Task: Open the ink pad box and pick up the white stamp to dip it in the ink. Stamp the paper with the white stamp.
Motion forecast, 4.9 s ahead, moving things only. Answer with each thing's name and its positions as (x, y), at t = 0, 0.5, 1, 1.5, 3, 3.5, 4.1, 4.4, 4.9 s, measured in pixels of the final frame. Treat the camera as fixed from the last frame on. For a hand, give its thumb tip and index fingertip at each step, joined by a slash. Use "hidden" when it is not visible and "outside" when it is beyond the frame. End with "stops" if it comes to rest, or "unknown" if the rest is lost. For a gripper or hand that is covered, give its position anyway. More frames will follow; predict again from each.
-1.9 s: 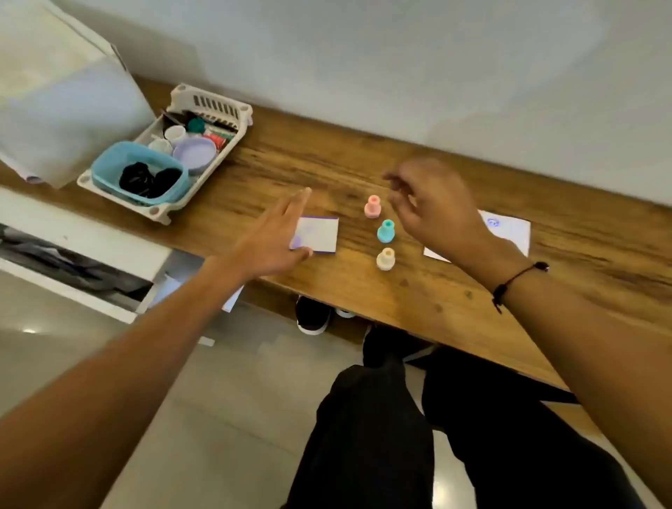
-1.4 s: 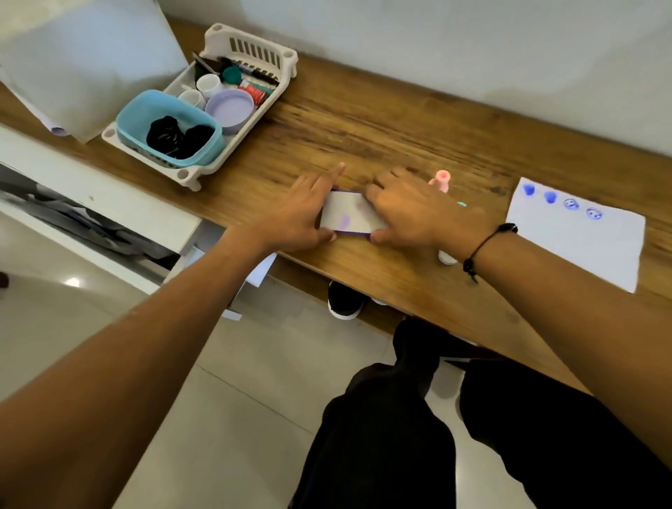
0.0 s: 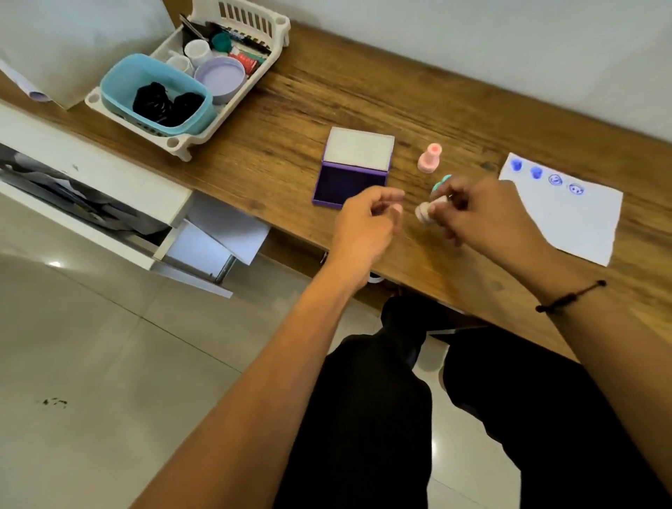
white stamp: (429, 211) (415, 206) (401, 174) hidden hidden (558, 153) (560, 186) (554, 188) (537, 204)
white stamp cap: (422, 213) (404, 209) (347, 204) (305, 163) (296, 162) (364, 206) (441, 257) (477, 281) (505, 228)
left hand: (396, 208)/(406, 193) (402, 208)/(410, 199) (345, 202)/(355, 205) (305, 166)/(309, 161) (290, 155)/(299, 158) (526, 195)/(528, 198) (544, 241)/(511, 199) (500, 289)/(497, 246) (531, 224)/(523, 206)
right hand: (429, 200)/(425, 197) (417, 197)/(409, 199) (398, 169)/(390, 163) (346, 187)/(343, 171) (353, 183)/(342, 173) (554, 150)/(550, 147) (565, 180)/(563, 175) (558, 182)/(559, 177) (534, 199)/(540, 197)

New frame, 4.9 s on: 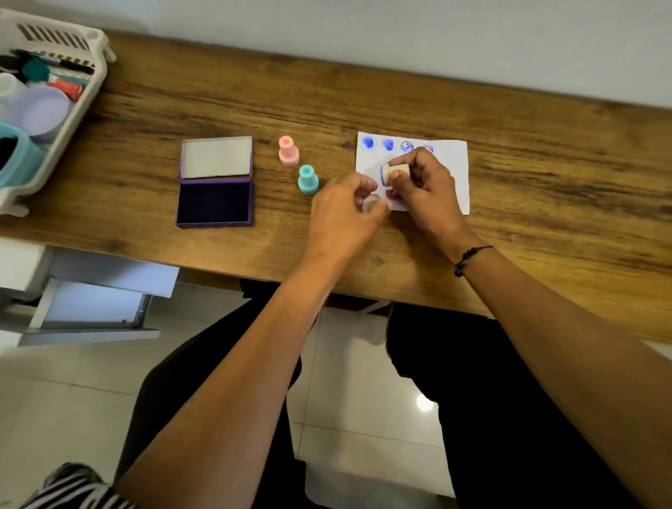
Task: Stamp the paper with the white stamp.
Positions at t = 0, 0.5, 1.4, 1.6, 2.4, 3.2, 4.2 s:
white stamp: (395, 173) (469, 143) (439, 154) (437, 154) (435, 156) (473, 126) (400, 141)
white stamp cap: (372, 204) (397, 185) (392, 191) (393, 190) (392, 192) (397, 176) (384, 144)
left hand: (385, 196)/(376, 180) (397, 180)/(390, 176) (398, 183)/(388, 180) (399, 181)/(388, 177) (398, 184)/(390, 181) (404, 167)/(398, 176) (386, 150)/(391, 136)
right hand: (389, 169)/(390, 167) (466, 138)/(467, 140) (442, 150)/(438, 141) (442, 152)/(435, 139) (440, 153)/(433, 144) (479, 132)/(479, 124) (390, 141)/(390, 137)

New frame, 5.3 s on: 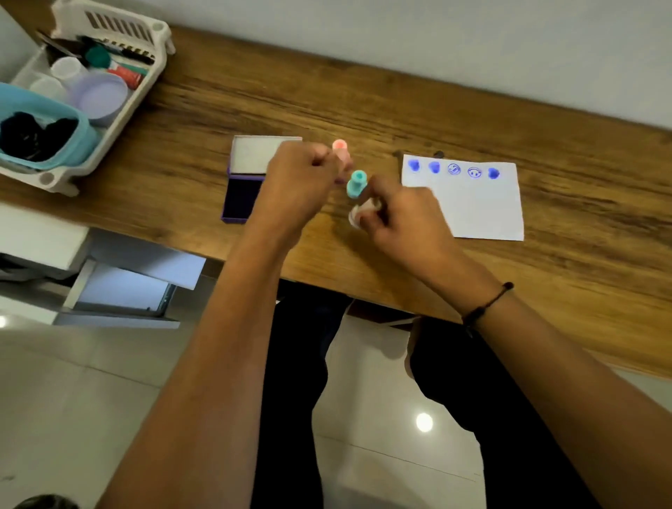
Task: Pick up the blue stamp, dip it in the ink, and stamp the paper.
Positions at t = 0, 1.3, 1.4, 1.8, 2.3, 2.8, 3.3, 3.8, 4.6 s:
white stamp: (363, 212) (367, 225) stops
blue stamp: (357, 184) (269, 153) (257, 171) (247, 198) (246, 203) (348, 125) (422, 172) (409, 180) (407, 183)
white stamp cap: (356, 217) (365, 230) stops
blue stamp cap: (354, 191) (252, 170) (225, 182) (224, 183) (216, 175) (290, 125) (366, 130) (360, 135) (382, 130)
left hand: (343, 149)/(353, 174) (234, 160)/(237, 165) (211, 175)/(208, 180) (206, 173)/(207, 181) (196, 163)/(198, 172) (270, 113)/(280, 126) (361, 118)/(373, 131) (355, 123)/(365, 134) (379, 115)/(387, 129)
right hand: (359, 208)/(359, 193) (264, 150)/(261, 144) (253, 165)/(252, 156) (250, 196)/(245, 181) (246, 200)/(222, 189) (344, 121)/(336, 118) (421, 166)/(419, 165) (405, 177)/(402, 163) (410, 182)/(391, 162)

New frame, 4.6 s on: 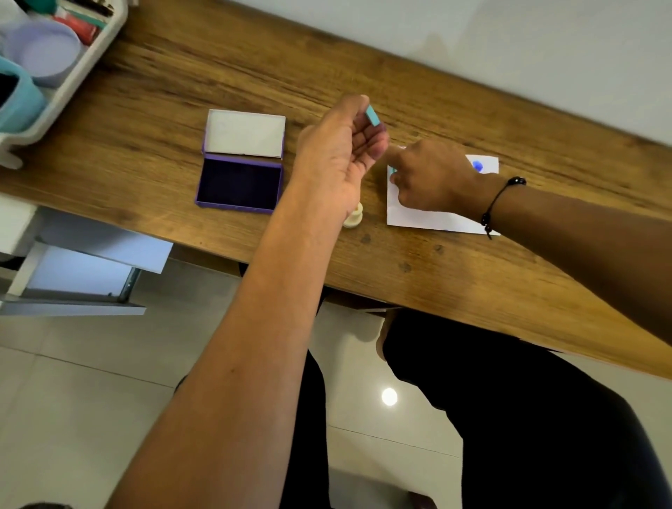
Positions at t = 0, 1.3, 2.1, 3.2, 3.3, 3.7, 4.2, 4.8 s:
blue stamp: (393, 172) (400, 141) (235, 181) (238, 176) (244, 165) (239, 164) (233, 163) (226, 161)
blue stamp cap: (372, 115) (310, 117) (160, 163) (178, 176) (179, 177) (186, 178) (183, 180) (140, 147)
left hand: (372, 100)/(380, 116) (304, 103)/(318, 114) (149, 148)/(155, 159) (176, 160)/(183, 174) (171, 161)/(177, 176) (179, 163)/(181, 180) (175, 161)/(180, 176) (129, 130)/(139, 141)
right hand: (396, 171)/(377, 148) (397, 131)/(398, 138) (232, 179)/(232, 167) (239, 184)/(233, 180) (238, 171)/(237, 168) (230, 192)/(221, 185) (225, 186)/(216, 180) (226, 167)/(221, 153)

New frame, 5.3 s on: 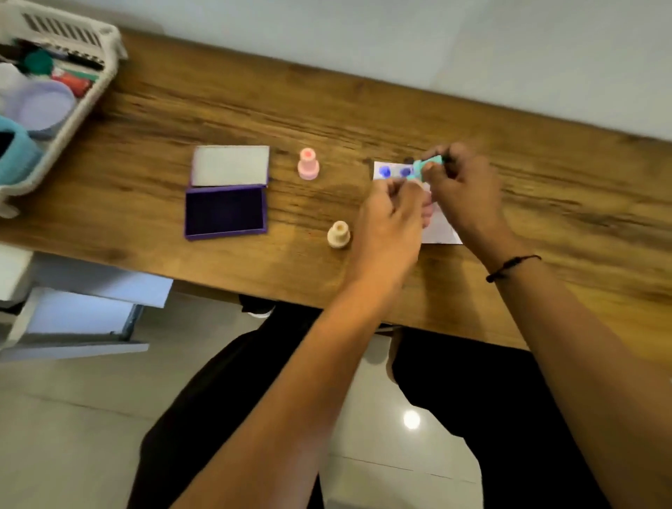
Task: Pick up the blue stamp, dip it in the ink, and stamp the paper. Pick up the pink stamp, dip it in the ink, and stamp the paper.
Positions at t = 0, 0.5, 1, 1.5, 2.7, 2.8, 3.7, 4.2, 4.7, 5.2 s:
blue stamp: (426, 166) (414, 183) (404, 192) (405, 190) (429, 173) (421, 173) (317, 189) stops
pink stamp: (308, 164) (308, 164) (308, 164) (308, 164) (308, 164) (308, 164) (308, 164) (297, 145) (270, 144) hidden
blue stamp cap: (280, 204) (398, 215) hidden hidden (407, 174) (401, 176) (317, 193) (320, 199) stops
pink stamp cap: (308, 171) (308, 171) (308, 171) (308, 171) (308, 171) (308, 171) (308, 171) (291, 153) (260, 153) (167, 197)
left hand: (412, 176)/(425, 183) (385, 200)/(396, 204) (387, 201)/(393, 207) (388, 202)/(397, 208) (403, 172)/(420, 175) (401, 172)/(417, 172) (271, 166)/(283, 161) (262, 165)/(267, 155) (258, 156)/(262, 160) (164, 198)/(176, 201)
right hand: (430, 161)/(420, 159) (416, 178)/(408, 172) (402, 195)/(401, 170) (407, 192)/(405, 166) (430, 160)/(427, 168) (425, 158)/(420, 164) (307, 187)/(309, 172) (291, 141)/(300, 140) (267, 139)/(257, 139) (205, 206)/(208, 191)

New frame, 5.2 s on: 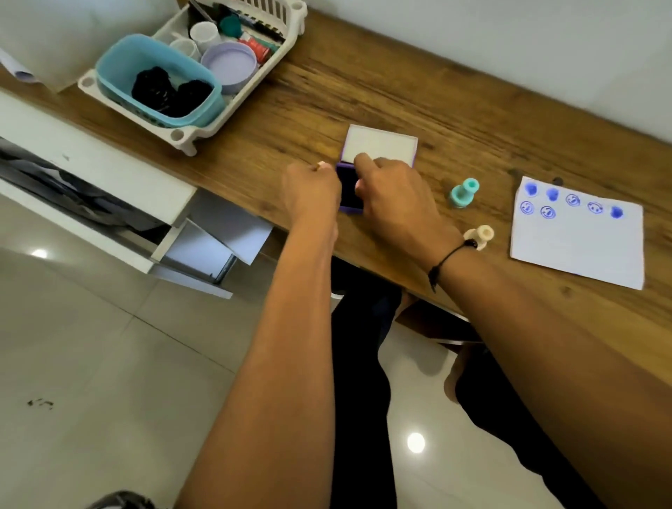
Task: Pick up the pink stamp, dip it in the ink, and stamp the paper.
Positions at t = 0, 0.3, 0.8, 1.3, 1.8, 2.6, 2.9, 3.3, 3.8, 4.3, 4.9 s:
pink stamp: hidden hidden hidden (367, 176) (454, 187) (596, 205) (572, 208) (561, 212) (557, 213) outside (638, 219)
pink stamp cap: (318, 166) hidden hidden hidden hidden (579, 256) (579, 255) (574, 249) (569, 243) (572, 236) (599, 218)
left hand: (323, 166)/(326, 172) (320, 171)/(325, 176) (318, 169)/(325, 170) (318, 168)/(326, 168) (326, 170)/(334, 169) (587, 257)/(585, 238) (584, 257)/(581, 240) (582, 249)/(571, 232) (582, 239)/(566, 225) (591, 234)/(586, 228) (612, 223)/(627, 235)
right hand: (357, 182)/(360, 169) (351, 189)/(350, 167) (351, 189)/(349, 170) (363, 173)/(361, 168) (352, 198)/(347, 177) (605, 201)/(593, 197) (587, 202)/(576, 196) (565, 209)/(569, 194) (566, 210)/(561, 193) outside (634, 210)/(652, 217)

